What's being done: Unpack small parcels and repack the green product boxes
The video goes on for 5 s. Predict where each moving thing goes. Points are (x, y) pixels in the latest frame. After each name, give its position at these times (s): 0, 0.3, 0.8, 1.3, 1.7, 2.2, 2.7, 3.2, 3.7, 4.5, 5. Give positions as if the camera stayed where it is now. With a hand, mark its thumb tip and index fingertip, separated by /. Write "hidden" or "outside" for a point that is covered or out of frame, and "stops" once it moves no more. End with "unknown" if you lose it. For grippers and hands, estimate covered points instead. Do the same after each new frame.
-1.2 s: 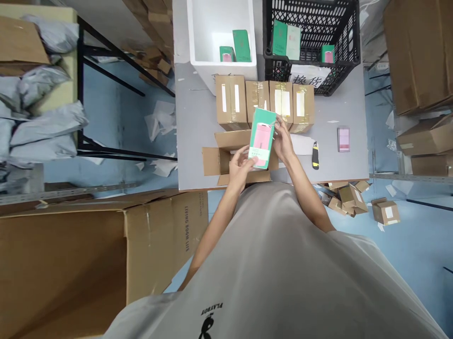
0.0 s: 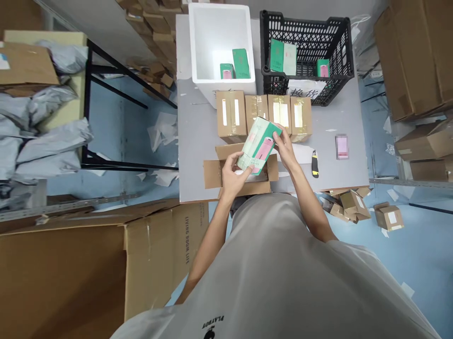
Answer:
green product box with pink picture: (259, 146) (253, 138) (220, 84) (213, 45) (221, 63) stops
open cardboard box: (241, 170) (241, 170) (241, 170) (241, 170) (241, 170) (241, 170) (245, 171) (246, 173) (268, 199) (331, 223) (357, 205)
left hand: (254, 165)/(243, 155) (244, 154)/(236, 150) (217, 101)/(214, 104) (214, 55)/(210, 57) (227, 88)/(223, 92) (201, 76)/(189, 70) (222, 170)/(227, 173) (223, 176)/(229, 178) (242, 192)/(247, 189) (346, 210)/(337, 210) (368, 205)/(360, 201)
right hand: (271, 128)/(267, 122) (255, 144)/(259, 125) (220, 103)/(228, 92) (208, 52)/(214, 53) (225, 79)/(226, 88) (244, 96)/(243, 100) (275, 172)/(280, 174) (263, 172)/(263, 171) (287, 204)/(287, 202) (380, 237)/(361, 228) (399, 226)/(383, 222)

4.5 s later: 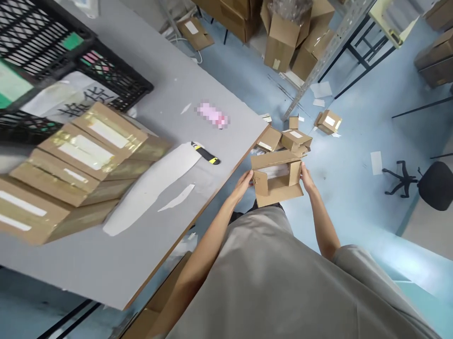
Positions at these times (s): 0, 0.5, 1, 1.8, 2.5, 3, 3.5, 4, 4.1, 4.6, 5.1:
open cardboard box: (277, 178) (290, 140) (275, 143) (275, 143) (275, 143) (275, 143) hidden hidden hidden hidden hidden
taped parcel with two white strips: (32, 212) (32, 212) (32, 212) (32, 212) (7, 214) (53, 246) (136, 236) (134, 230) (132, 232) (145, 228) (129, 233)
left hand: (254, 170)/(258, 171) (280, 140)/(277, 141) (238, 160)/(239, 161) (57, 236)/(28, 242) (68, 206)/(1, 230) (101, 258)/(22, 268) (149, 258)/(95, 264) (138, 261)/(131, 254) (134, 262)/(128, 255) (138, 258)/(141, 251) (120, 270)/(133, 260)
right hand: (301, 160)/(292, 164) (318, 132)/(309, 138) (266, 139)/(266, 146) (101, 222)/(117, 213) (113, 234)/(126, 227) (129, 221)/(140, 213) (173, 221)/(167, 210) (161, 226)/(166, 214) (155, 226)/(163, 214) (167, 215)/(175, 209) (164, 223)/(172, 215)

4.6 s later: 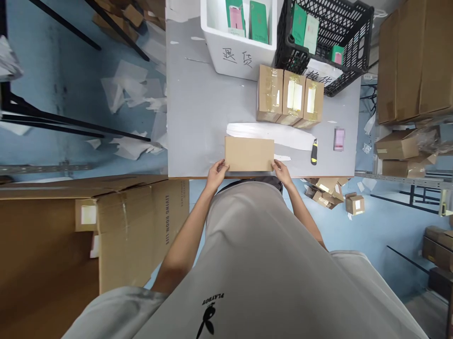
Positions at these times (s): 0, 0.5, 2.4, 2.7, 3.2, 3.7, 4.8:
left hand: (229, 164)/(227, 160) (226, 161)/(225, 162) (229, 160)/(228, 161) (230, 168)/(228, 169) (227, 159)/(223, 157) (227, 171)/(222, 164) (219, 164)/(224, 169)
right hand: (270, 162)/(269, 161) (269, 165)/(268, 164) (269, 162)/(265, 165) (266, 177)/(264, 172) (271, 159)/(270, 163) (271, 174)/(271, 167) (269, 168)/(267, 170)

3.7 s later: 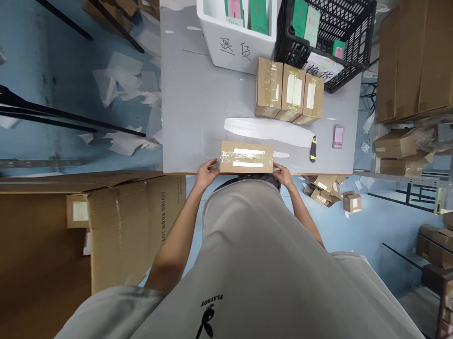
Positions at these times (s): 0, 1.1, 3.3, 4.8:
left hand: (225, 167)/(219, 160) (216, 160)/(221, 165) (225, 153)/(223, 153) (220, 150)/(216, 151)
right hand: (269, 171)/(269, 164) (267, 165)/(266, 167) (256, 153)/(254, 164) (261, 150)/(257, 149)

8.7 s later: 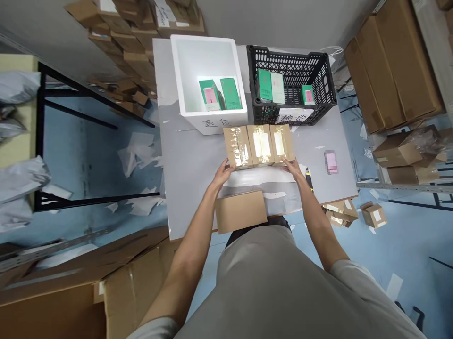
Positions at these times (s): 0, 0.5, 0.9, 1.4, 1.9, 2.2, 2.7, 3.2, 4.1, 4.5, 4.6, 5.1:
taped parcel with torn label: (238, 147) (214, 149) stops
taped parcel with wide white label: (261, 145) (238, 146) stops
taped parcel with narrow white label: (282, 143) (261, 144) stops
black and yellow utility knife: (309, 178) (309, 178) (309, 179) (297, 184) (282, 191) (282, 194) (263, 209) (240, 216) (233, 220) (255, 213) (266, 210) (287, 206)
left hand: (235, 166)/(231, 157) (214, 170)/(208, 162) (218, 207)/(216, 203) (224, 199)/(227, 197) (238, 216)/(229, 203) (240, 221)/(230, 206) (237, 220)/(231, 207) (237, 225)/(233, 208) (236, 222)/(234, 206) stops
right hand: (280, 157)/(285, 153) (267, 163)/(276, 153) (309, 187)/(310, 183) unknown

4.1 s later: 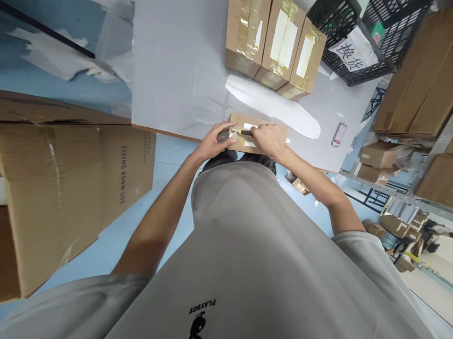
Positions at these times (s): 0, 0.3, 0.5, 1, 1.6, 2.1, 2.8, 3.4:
taped parcel with two white strips: (255, 134) (257, 134) (258, 135) (256, 136) (236, 131) (272, 139) stops
black and yellow utility knife: (246, 133) (270, 139) (281, 142) (300, 150) (281, 139) (303, 134) (268, 153) (261, 152)
left hand: (236, 141)/(235, 124) (235, 140)/(234, 124) (235, 141)/(234, 124) (234, 138)/(231, 125) (200, 128)/(198, 113) (251, 130)/(251, 123) (256, 127)/(253, 120) (257, 127)/(251, 120)

